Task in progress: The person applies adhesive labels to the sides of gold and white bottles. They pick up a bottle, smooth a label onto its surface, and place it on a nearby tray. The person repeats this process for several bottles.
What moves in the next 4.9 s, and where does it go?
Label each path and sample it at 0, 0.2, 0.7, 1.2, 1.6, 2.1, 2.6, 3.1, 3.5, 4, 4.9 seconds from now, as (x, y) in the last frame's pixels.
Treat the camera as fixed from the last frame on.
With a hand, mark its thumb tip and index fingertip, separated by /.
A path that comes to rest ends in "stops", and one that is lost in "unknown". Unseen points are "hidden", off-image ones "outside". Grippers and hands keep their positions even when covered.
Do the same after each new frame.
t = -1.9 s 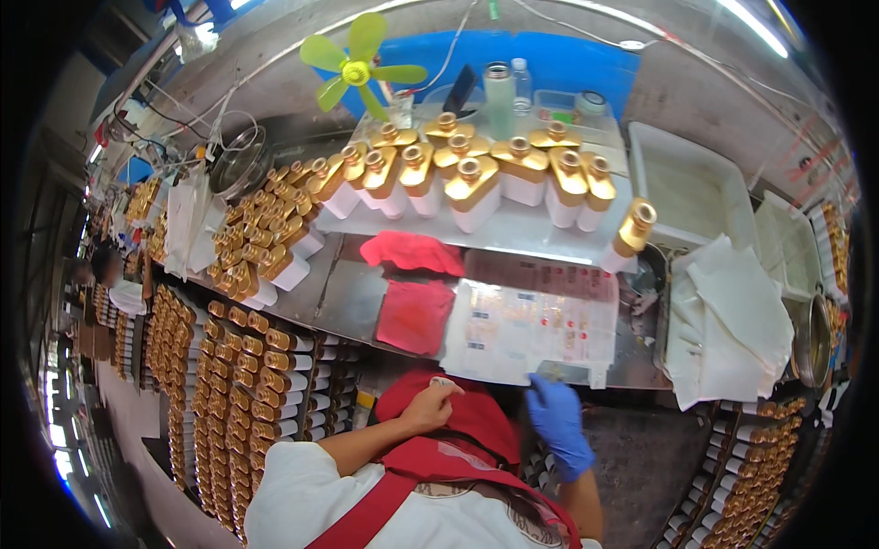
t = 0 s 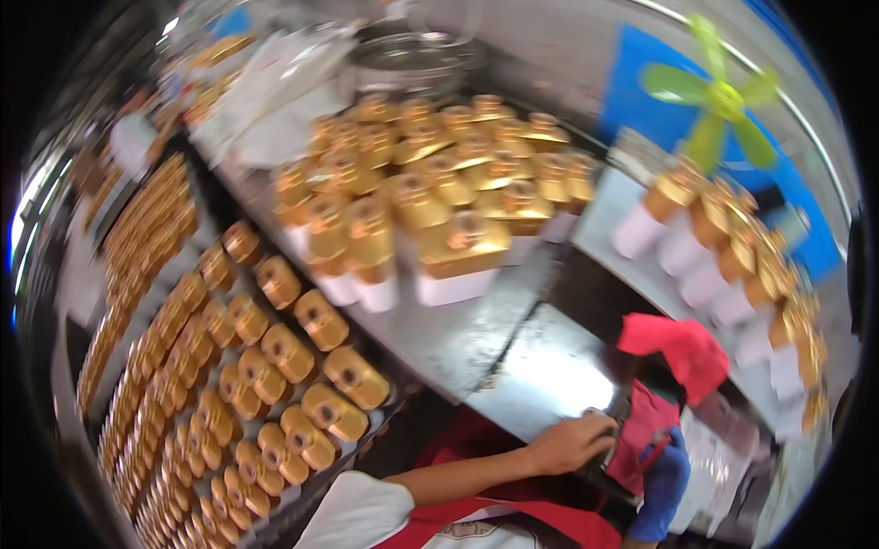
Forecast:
gold and white bottle: (772, 331) (772, 331) (772, 331) (764, 342) (671, 392) (655, 399) (665, 415) (666, 405) (665, 405) (665, 411) (694, 417)
red plastic squeegee: (655, 452) (658, 463) (663, 521) (672, 528) (696, 491) (685, 473) (664, 474) (655, 540) (653, 524) (622, 547) (679, 502)
clear barcode label: (681, 482) (681, 482) (681, 482) (681, 482) (681, 482) (681, 482) (681, 482) (681, 482) (681, 482) (666, 512) (687, 469)
left hand: (612, 453)/(616, 434) (602, 437)/(609, 421) (771, 373)/(782, 317) (761, 353)/(759, 321) (677, 381)/(672, 359) (649, 385)/(648, 365) (659, 402)/(654, 379) (661, 393)/(657, 369) (659, 390)/(655, 365) (658, 399)/(654, 372) (664, 457)/(657, 444)
right hand: (671, 461)/(673, 437) (677, 463)/(677, 442) (673, 522)/(678, 508) (674, 529)/(680, 513) (702, 491)/(706, 473) (689, 473)/(696, 447) (670, 480)/(680, 453) (676, 518)/(677, 511) (668, 511)/(675, 490) (651, 534)/(646, 535) (679, 475)/(684, 471)

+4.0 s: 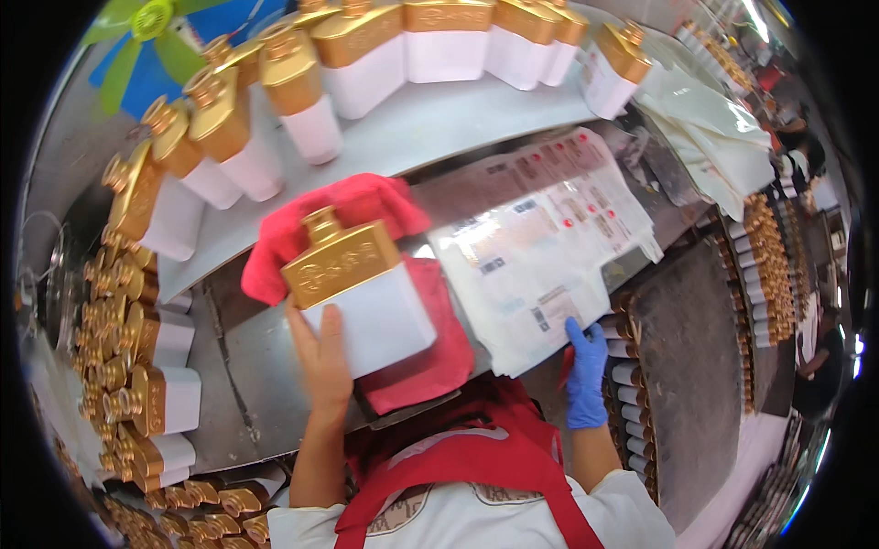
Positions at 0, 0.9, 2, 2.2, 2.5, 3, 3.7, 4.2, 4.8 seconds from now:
red plastic squeegee: (567, 364) (474, 379) (460, 339) (445, 346) (434, 347) (447, 351) (440, 333) stops
clear barcode label: (555, 310) (369, 397) (373, 327) stops
left hand: (331, 308)/(310, 284) (351, 393)/(358, 363) (345, 320)/(292, 284) (357, 318)/(300, 276) (351, 324)/(297, 282) (376, 344)/(304, 294) (350, 305)/(295, 266) (340, 287)/(292, 258) (353, 313)/(295, 264)
right hand: (579, 325)/(579, 327) (428, 359)/(436, 343) (423, 305)/(427, 261) (400, 323)/(418, 256) (394, 326)/(413, 255) (407, 330)/(419, 267) (394, 304)/(413, 252) (399, 298)/(412, 250) (397, 305)/(408, 247)

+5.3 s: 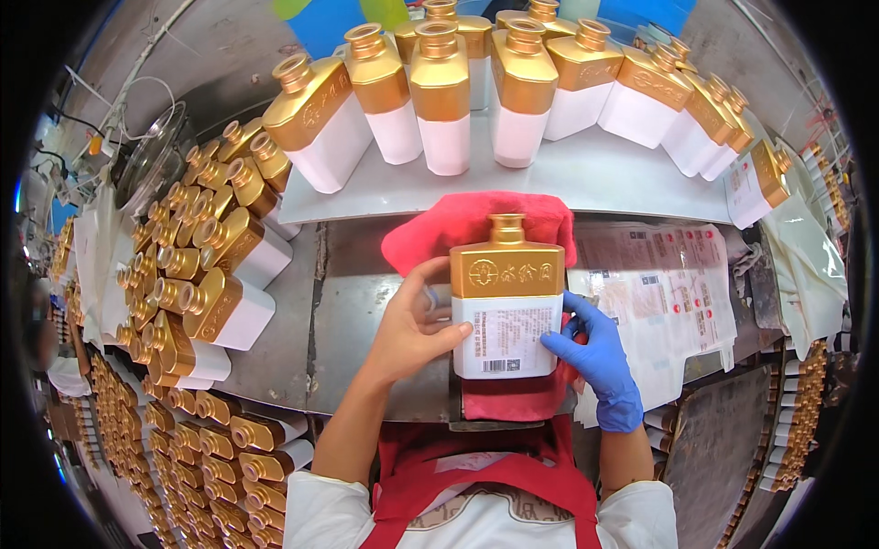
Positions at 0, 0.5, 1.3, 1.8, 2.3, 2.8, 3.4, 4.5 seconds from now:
red plastic squeegee: (574, 371) (571, 370) (587, 346) (629, 403) (768, 252) (763, 284) (751, 331) (565, 360)
clear barcode label: (510, 338) (516, 338) (522, 359) (561, 370) hidden hidden hidden (510, 334)
left hand: (467, 329)/(447, 263) (493, 343)/(450, 275) (507, 366)/(495, 364) (516, 364)/(498, 351) (394, 307)/(380, 291) (395, 295)/(377, 277) (415, 315)/(405, 293) (492, 321)/(447, 263)
right hand: (544, 341)/(554, 294) (544, 341)/(556, 294) (545, 351)/(560, 284) (609, 380)/(610, 371) (762, 228)/(763, 227) (735, 225)/(739, 221) (755, 300)/(755, 300) (548, 317)/(556, 312)

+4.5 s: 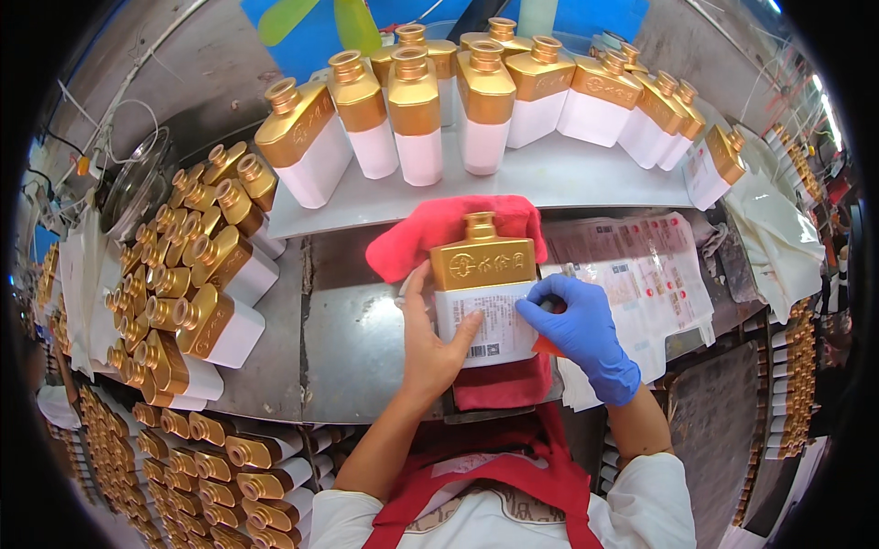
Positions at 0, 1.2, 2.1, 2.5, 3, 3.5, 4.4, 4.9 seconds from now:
red plastic squeegee: (547, 343) (537, 352) (554, 347) (540, 348) (556, 342) (543, 345) (509, 307) (467, 361)
left hand: (474, 314)/(428, 264) (483, 322)/(430, 259) (458, 308)/(422, 256) (459, 300)/(427, 253) (418, 290)/(413, 260) (457, 302)/(429, 258) (462, 303)/(432, 257) (437, 295)/(429, 263)
right hand: (525, 305)/(533, 301) (507, 324)/(530, 268) (522, 314)/(536, 269) (511, 316)/(532, 266) (531, 308)/(537, 268) (515, 311)/(535, 262) (533, 334)/(519, 333) (482, 382)/(466, 379)

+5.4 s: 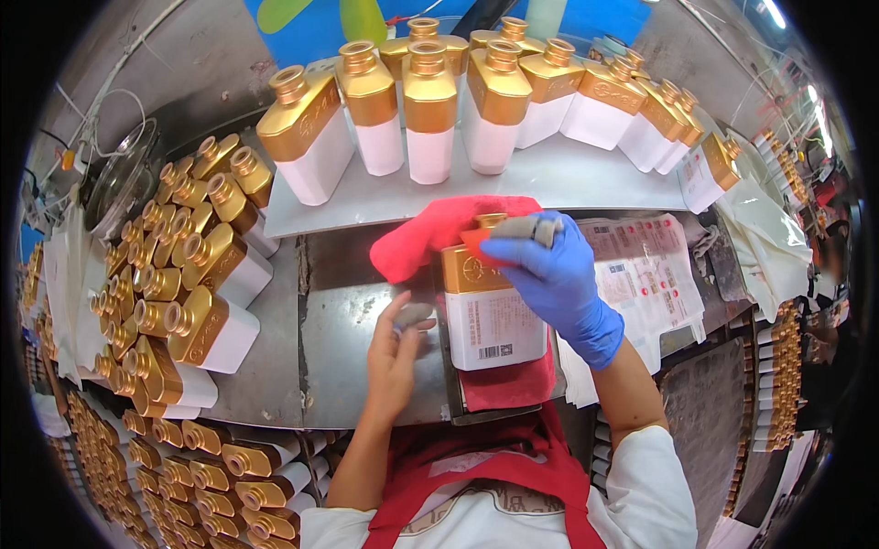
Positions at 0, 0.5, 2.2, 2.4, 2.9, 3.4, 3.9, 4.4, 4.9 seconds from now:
gold and white bottle: (493, 302) (494, 298) (519, 295) (518, 295) (509, 298) (499, 305) stops
red plastic squeegee: (479, 244) (474, 319) (694, 323) (696, 328) (700, 314) (548, 367) (570, 362) (546, 371) (544, 368)
clear label with red logo: hidden hidden (680, 294) (678, 292) (624, 308) (494, 338) stops
left hand: (420, 334)/(409, 294) (489, 362)/(431, 299) (473, 365)/(433, 313) (470, 362)/(429, 314) (495, 379)/(428, 314) (467, 350)/(433, 289) (468, 327)/(428, 275) (486, 326)/(438, 265) (483, 324)/(437, 264)
right hand: (498, 279)/(491, 265) (490, 356)/(474, 343) (688, 299)/(690, 303) (692, 299)/(690, 300) (707, 287)/(709, 290) (525, 331)/(525, 323) (551, 319)/(556, 292) (514, 339)/(534, 292) (514, 334)/(532, 290)

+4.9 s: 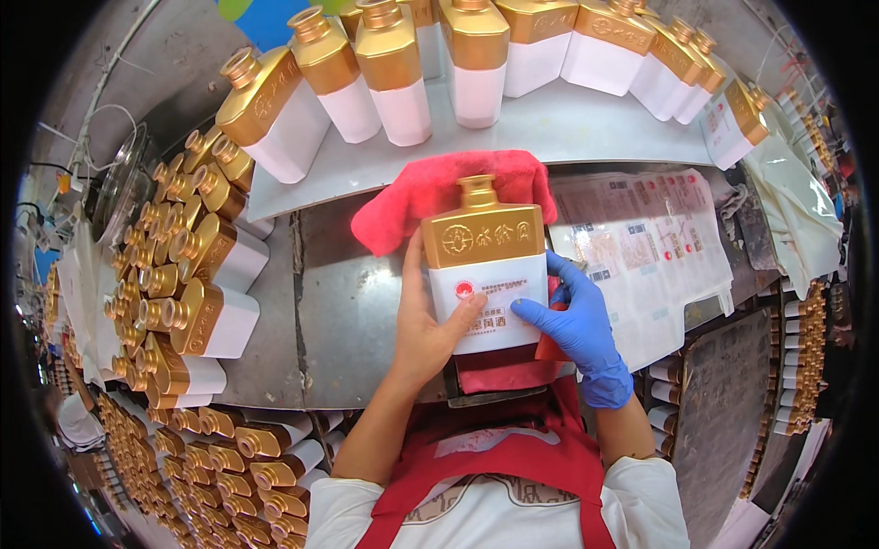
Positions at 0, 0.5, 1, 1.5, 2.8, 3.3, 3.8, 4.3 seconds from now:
red plastic squeegee: (551, 347) (555, 346) (550, 335) (544, 334) (587, 336) (593, 330) (584, 342) (658, 340)
clear label with red logo: (492, 306) (490, 308) (491, 305) (489, 328) stops
small printed label scrap: hidden hidden (501, 284) (504, 295) (536, 291) (536, 291) (535, 291) hidden
right hand: (515, 309)/(540, 256) (518, 307)/(539, 247) (516, 299)/(542, 242) (510, 300)/(547, 229) (557, 294)/(546, 294) (568, 283)/(557, 276) (555, 299)/(547, 288) (664, 309)/(668, 305)

